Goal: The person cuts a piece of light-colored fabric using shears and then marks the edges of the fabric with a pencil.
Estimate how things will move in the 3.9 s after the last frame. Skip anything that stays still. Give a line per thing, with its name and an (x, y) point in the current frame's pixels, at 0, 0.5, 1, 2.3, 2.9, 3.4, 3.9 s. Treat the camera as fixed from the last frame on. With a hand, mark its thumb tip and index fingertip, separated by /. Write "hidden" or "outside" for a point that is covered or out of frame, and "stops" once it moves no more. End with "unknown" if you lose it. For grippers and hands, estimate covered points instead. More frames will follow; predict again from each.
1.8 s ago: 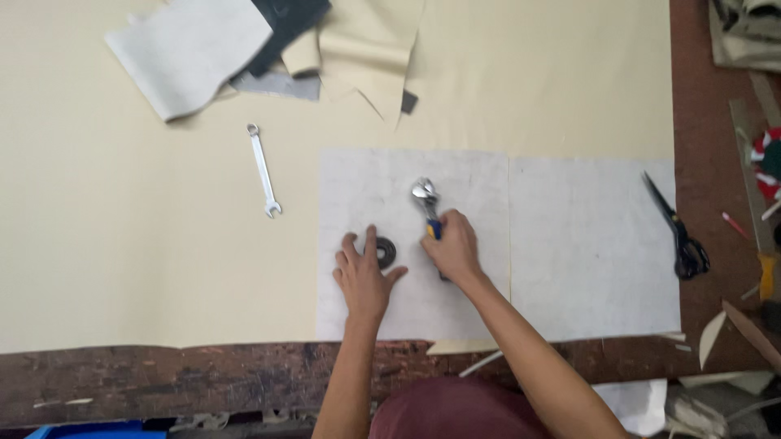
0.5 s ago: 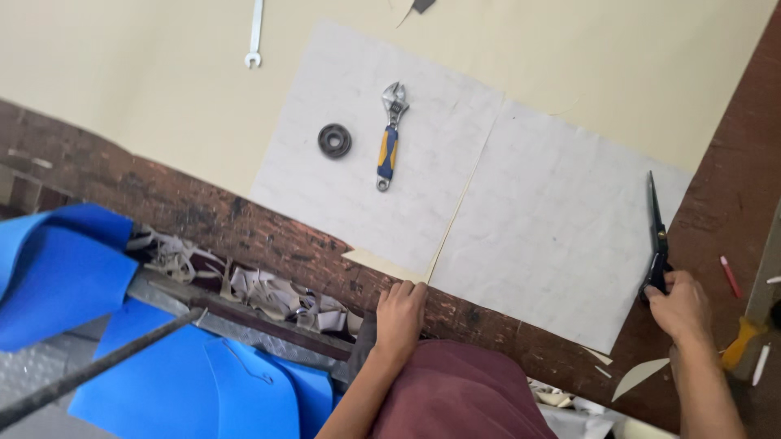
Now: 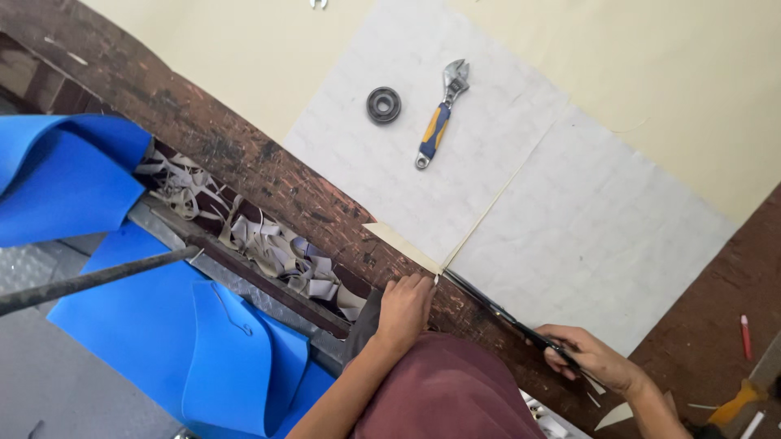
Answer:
black tailor shears: (506, 317) (501, 310) (485, 302) (442, 269) (424, 255) (431, 268) (405, 245)
narrow cream fabric strip: (403, 246) (401, 245) (399, 244) (398, 242) (397, 245) (409, 268) hidden
left hand: (432, 290)/(428, 290) (431, 288)/(427, 287) (431, 290)/(427, 288) (433, 307)/(429, 306) (435, 315)/(430, 313) (408, 316)/(402, 318) (191, 254)/(180, 243)
right hand: (545, 347)/(527, 339) (539, 340)/(526, 328) (513, 332)/(503, 322) (479, 304)/(470, 292) (462, 289)/(452, 281) (474, 300)/(462, 291) (457, 287)/(442, 278)

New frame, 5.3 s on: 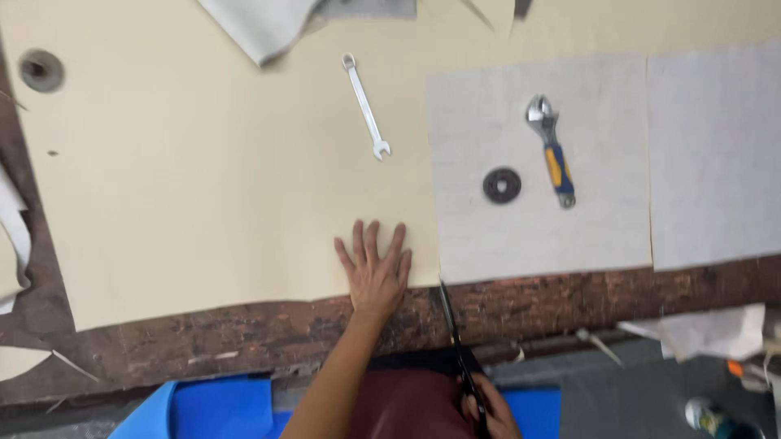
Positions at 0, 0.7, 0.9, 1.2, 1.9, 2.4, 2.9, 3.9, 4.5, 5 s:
black tailor shears: (458, 345) (440, 331) (436, 317) (434, 303) (433, 280) (429, 231) (425, 203) (424, 237) (645, 222) (719, 185)
left hand: (410, 253)/(401, 225) (403, 249)/(395, 219) (401, 254)/(394, 225) (399, 261)/(391, 230) (400, 272)/(392, 241) (399, 271)/(391, 242) (399, 274)/(390, 243) (400, 277)/(383, 241) (382, 267)/(372, 252) (619, 256)/(627, 233)
right hand: (464, 398)/(460, 384) (437, 369)/(434, 353) (437, 360)/(433, 343) (436, 354)/(429, 340) (435, 318)/(428, 306) (433, 281)/(421, 268) (426, 246)/(420, 232) (437, 283)/(427, 274) (644, 279)/(633, 265) (725, 236)/(714, 222)

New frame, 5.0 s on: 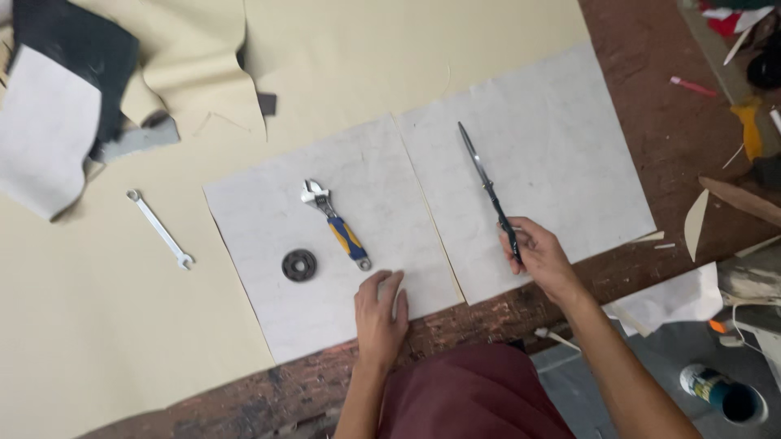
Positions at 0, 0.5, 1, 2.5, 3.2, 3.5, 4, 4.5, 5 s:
black tailor shears: (491, 193) (504, 350) (486, 348) (471, 317) (467, 313) (462, 303) (456, 295) (449, 280) (444, 270)
left hand: (398, 293)/(394, 271) (424, 291)/(413, 241) (422, 291)/(410, 233) (423, 296)/(410, 236) (392, 226)/(380, 162) (389, 223)/(377, 158) (388, 227)/(375, 164) (387, 229)/(376, 165) (389, 234)/(380, 165)
right hand: (507, 241)/(497, 228) (544, 381)/(528, 369) (509, 388)/(495, 380) (486, 364)/(475, 348) (487, 357)/(475, 345) (478, 343)/(467, 329) (470, 332)/(460, 324) (462, 318)/(452, 309) (456, 308)/(447, 298)

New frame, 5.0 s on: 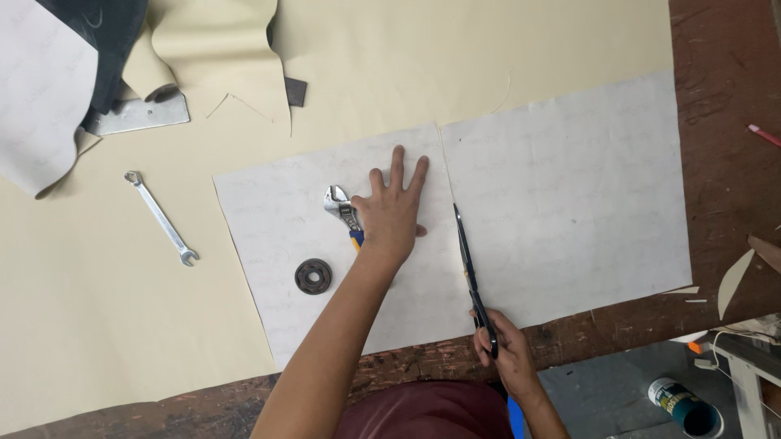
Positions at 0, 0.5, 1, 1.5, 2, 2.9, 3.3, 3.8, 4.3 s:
black tailor shears: (472, 283) (470, 264) (470, 256) (470, 253) (468, 247) (462, 214) (463, 215) (497, 203) (539, 116)
left hand: (421, 239)/(423, 161) (421, 237)/(423, 157) (422, 240)/(424, 161) (421, 239)/(424, 162) (423, 247)/(425, 165) (427, 249)/(429, 168) (426, 250)/(430, 167) (443, 208)/(429, 175) (453, 199)/(438, 165)
right hand: (481, 328)/(471, 312) (477, 309)/(468, 293) (479, 300)/(468, 285) (478, 297)/(468, 288) (475, 297)/(466, 279) (482, 261)/(461, 256) (471, 261)/(459, 255) (524, 235)/(507, 238) (598, 111)/(585, 106)

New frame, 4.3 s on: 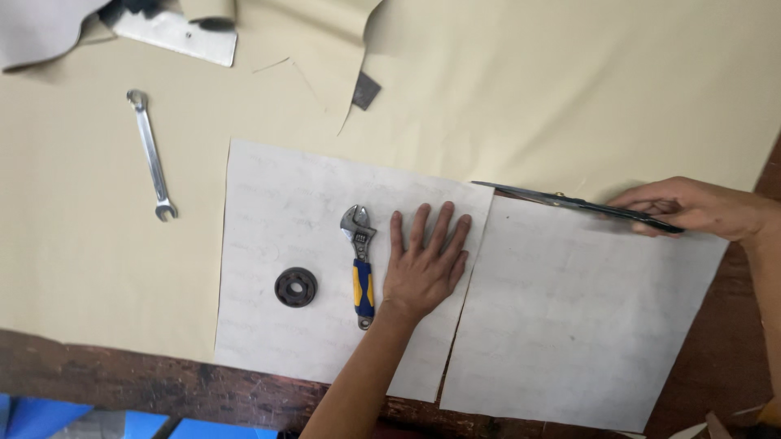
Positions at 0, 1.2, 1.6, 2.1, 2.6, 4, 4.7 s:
black tailor shears: (567, 204) (482, 186) (438, 177) (367, 166) (315, 150) (632, 301) (650, 321)
dark round ball bearing: (295, 288) (295, 288) (295, 288) (295, 288) (295, 288) (320, 305) (397, 157)
left hand: (464, 254)/(465, 216) (462, 260)/(462, 218) (465, 259)/(464, 217) (468, 259)/(464, 215) (468, 258)/(464, 212) (347, 300)/(330, 273) (409, 134)/(406, 84)
right hand: (625, 228)/(611, 214) (532, 220)/(525, 203) (496, 208)/(488, 192) (438, 188)/(424, 177) (389, 176)/(377, 164) (591, 338)/(625, 323) (440, 347)/(472, 324)

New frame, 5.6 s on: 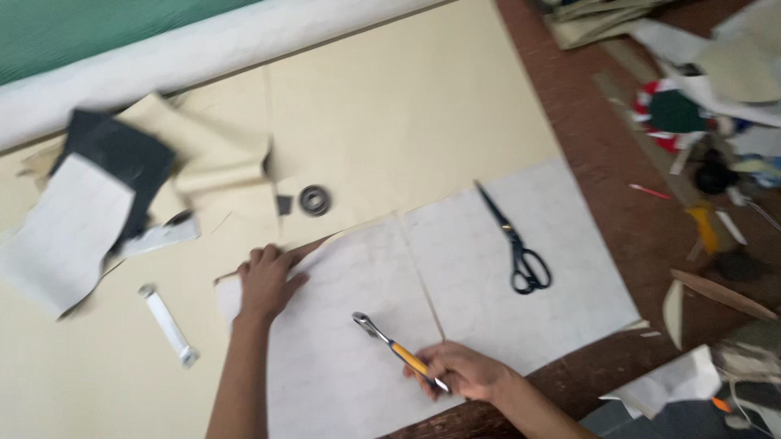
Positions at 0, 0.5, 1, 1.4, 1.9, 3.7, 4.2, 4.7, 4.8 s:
adjustable wrench with blue and yellow handle: (399, 351) (508, 281) (496, 279) (489, 282) stops
white-backed square fabric template: (344, 332) (376, 342) (336, 340) (352, 350) (344, 316) (288, 347) (284, 334) (260, 364) (262, 367)
cream square fabric piece: hidden (403, 266) (423, 380) hidden hidden (348, 336) stops
red pencil: (650, 191) (650, 191) (650, 191) (650, 191) (650, 191) (650, 191) (603, 202) (560, 211) (552, 212)
left hand: (302, 280)/(294, 261) (344, 316)/(344, 322) (265, 391)/(262, 388) (281, 400)/(260, 389) (268, 388)/(244, 371) (256, 418)/(270, 413) (244, 422)/(238, 414) outside outside
right hand: (430, 373)/(412, 375) (496, 313)/(491, 304) (496, 311)/(513, 287) (412, 336)/(436, 299) (404, 275)/(407, 258) unknown

